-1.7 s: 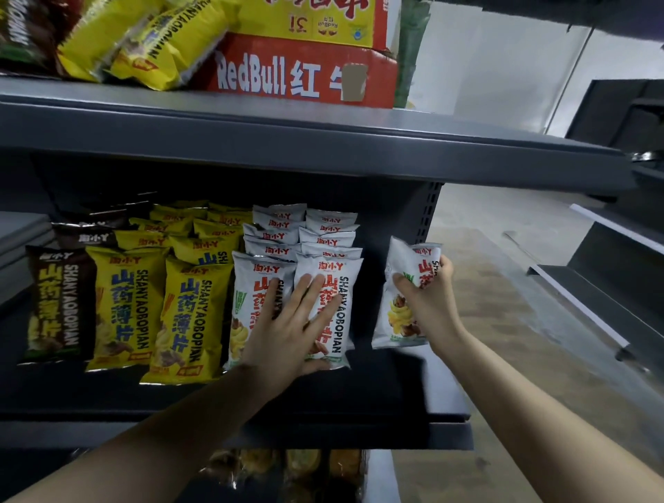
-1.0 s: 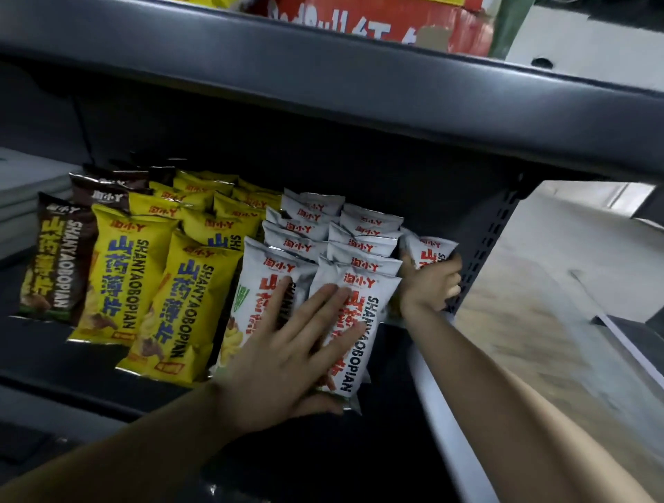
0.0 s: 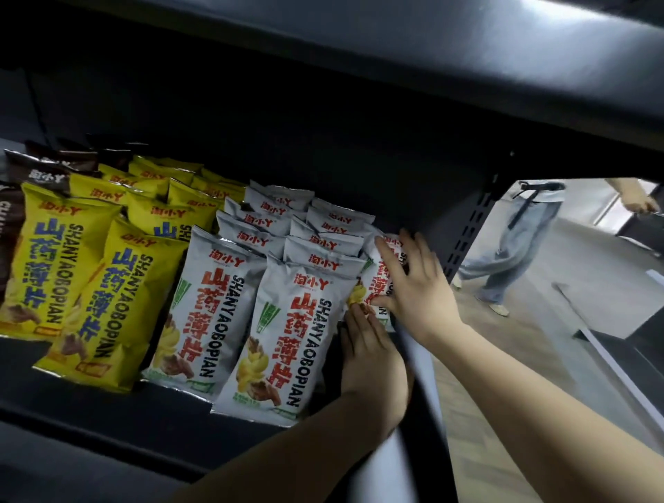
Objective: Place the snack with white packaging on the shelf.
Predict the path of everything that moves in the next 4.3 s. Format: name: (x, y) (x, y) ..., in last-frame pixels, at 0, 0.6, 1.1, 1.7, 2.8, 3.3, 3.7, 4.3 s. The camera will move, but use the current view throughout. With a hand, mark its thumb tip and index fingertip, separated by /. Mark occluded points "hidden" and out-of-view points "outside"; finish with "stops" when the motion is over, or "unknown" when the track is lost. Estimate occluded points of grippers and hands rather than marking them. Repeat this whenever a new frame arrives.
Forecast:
left hand: (400, 382)/(363, 341) (401, 365)/(360, 342) (392, 397)/(417, 356) (200, 349)/(192, 280) (87, 326)/(86, 236) (38, 316)/(56, 226) (59, 297)/(46, 195) (13, 252)/outside
right hand: (373, 305)/(383, 243) (361, 307)/(378, 249) (395, 287)/(407, 263) (236, 399)/(262, 302) (146, 365)/(164, 282) (135, 343)/(131, 270) (104, 339)/(100, 265) (123, 355)/(111, 280)

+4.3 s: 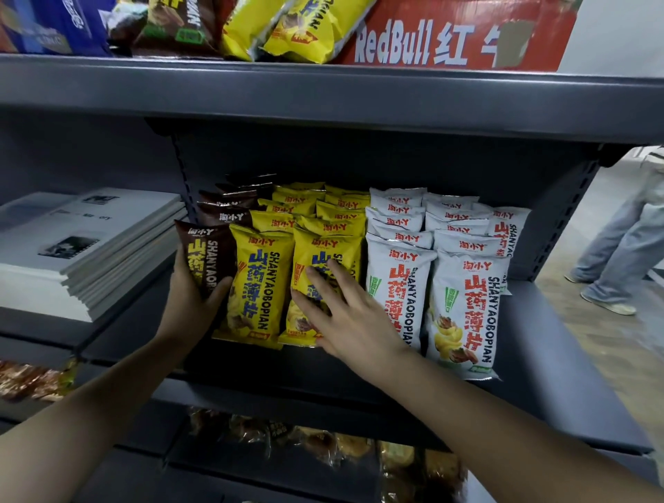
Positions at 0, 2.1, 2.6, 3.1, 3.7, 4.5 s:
right hand: (323, 344)/(305, 288) outside unknown

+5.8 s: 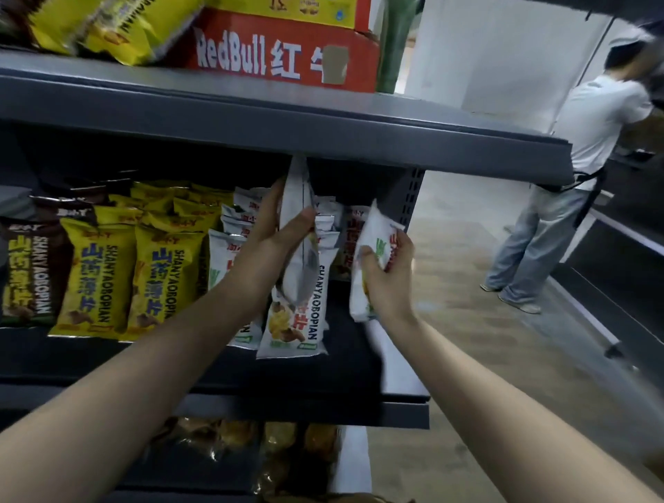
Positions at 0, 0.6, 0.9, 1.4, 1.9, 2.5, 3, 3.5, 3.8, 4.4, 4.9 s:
white snack bag: (373, 261) (357, 253) (356, 253) (369, 237) (360, 225) stops
white snack bag: (298, 233) (317, 240) (323, 252) (348, 256) (377, 281) (357, 264) (355, 265) (359, 259) (357, 270) stops
left hand: (316, 201)/(290, 168) (335, 227)/(320, 191) (345, 234)/(324, 186) (370, 242)/(343, 189) (398, 287)/(383, 240) (374, 289)/(345, 236) (374, 311)/(340, 253) (357, 308)/(352, 266) (289, 336)/(278, 288) (251, 335)/(239, 267) (234, 332)/(237, 260)
right hand: (363, 245)/(390, 229) (341, 239)/(365, 220) (338, 278)/(360, 235) (344, 277)/(347, 255) (401, 250)/(382, 267) (373, 234)/(366, 243) (364, 278)/(371, 235) (349, 288)/(348, 250) (297, 356)/(301, 279) (283, 347)/(297, 276) (279, 340)/(290, 279)

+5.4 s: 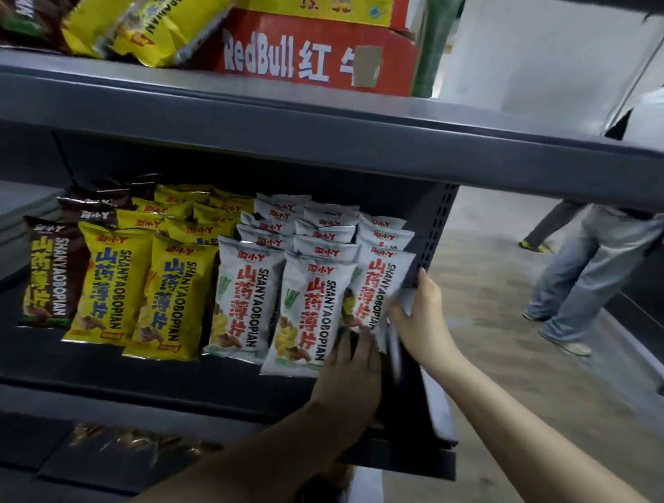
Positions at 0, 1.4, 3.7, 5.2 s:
left hand: (372, 396)/(361, 359) outside outside (362, 399)/(360, 407)
right hand: (380, 298)/(409, 269) (406, 328)/(399, 313) outside outside/(320, 490)

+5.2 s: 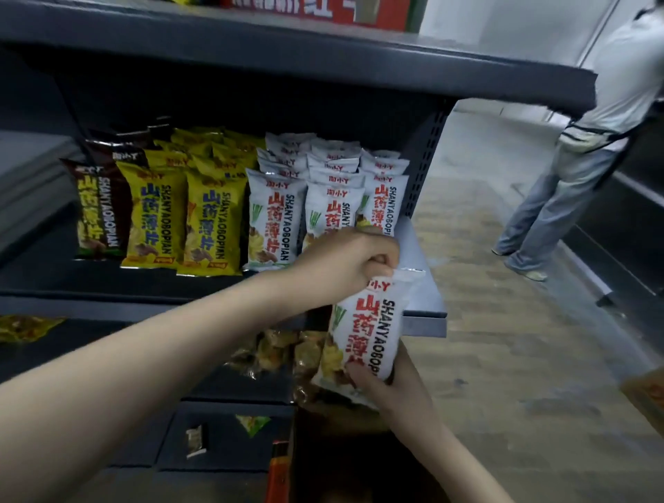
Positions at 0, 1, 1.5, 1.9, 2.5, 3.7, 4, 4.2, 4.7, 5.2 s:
white snack bag: (365, 334) (387, 222) (390, 223) (379, 222) (387, 217) (380, 220) (379, 226) stops
left hand: (388, 266)/(387, 271) (381, 217)/(389, 161) (346, 251)/(334, 196) (315, 266)/(314, 205) (287, 259)/(261, 185) (247, 250)/(228, 194) (222, 263)/(210, 199) (220, 262)/(213, 193) (173, 253)/(134, 200) (156, 242)/(138, 198)
right hand: (347, 365)/(358, 335) (378, 242)/(386, 237) (376, 249)/(412, 198) (364, 268)/(377, 209) (323, 274)/(331, 210) (358, 234)/(386, 196) (277, 276)/(277, 219) (270, 271)/(263, 218) (244, 260)/(240, 208) (207, 260)/(203, 201)

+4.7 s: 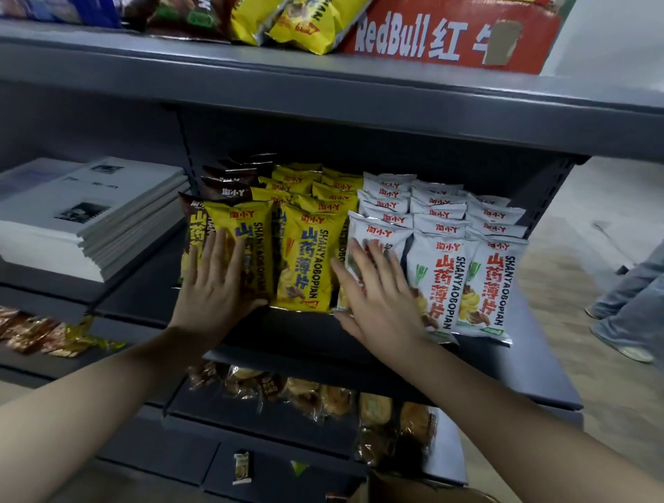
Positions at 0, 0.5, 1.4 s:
left hand: (268, 297)/(237, 239) (253, 284)/(238, 236) (226, 233)/(201, 212)
right hand: (338, 312)/(342, 257) (296, 304)/(301, 244) (335, 290)/(343, 243)

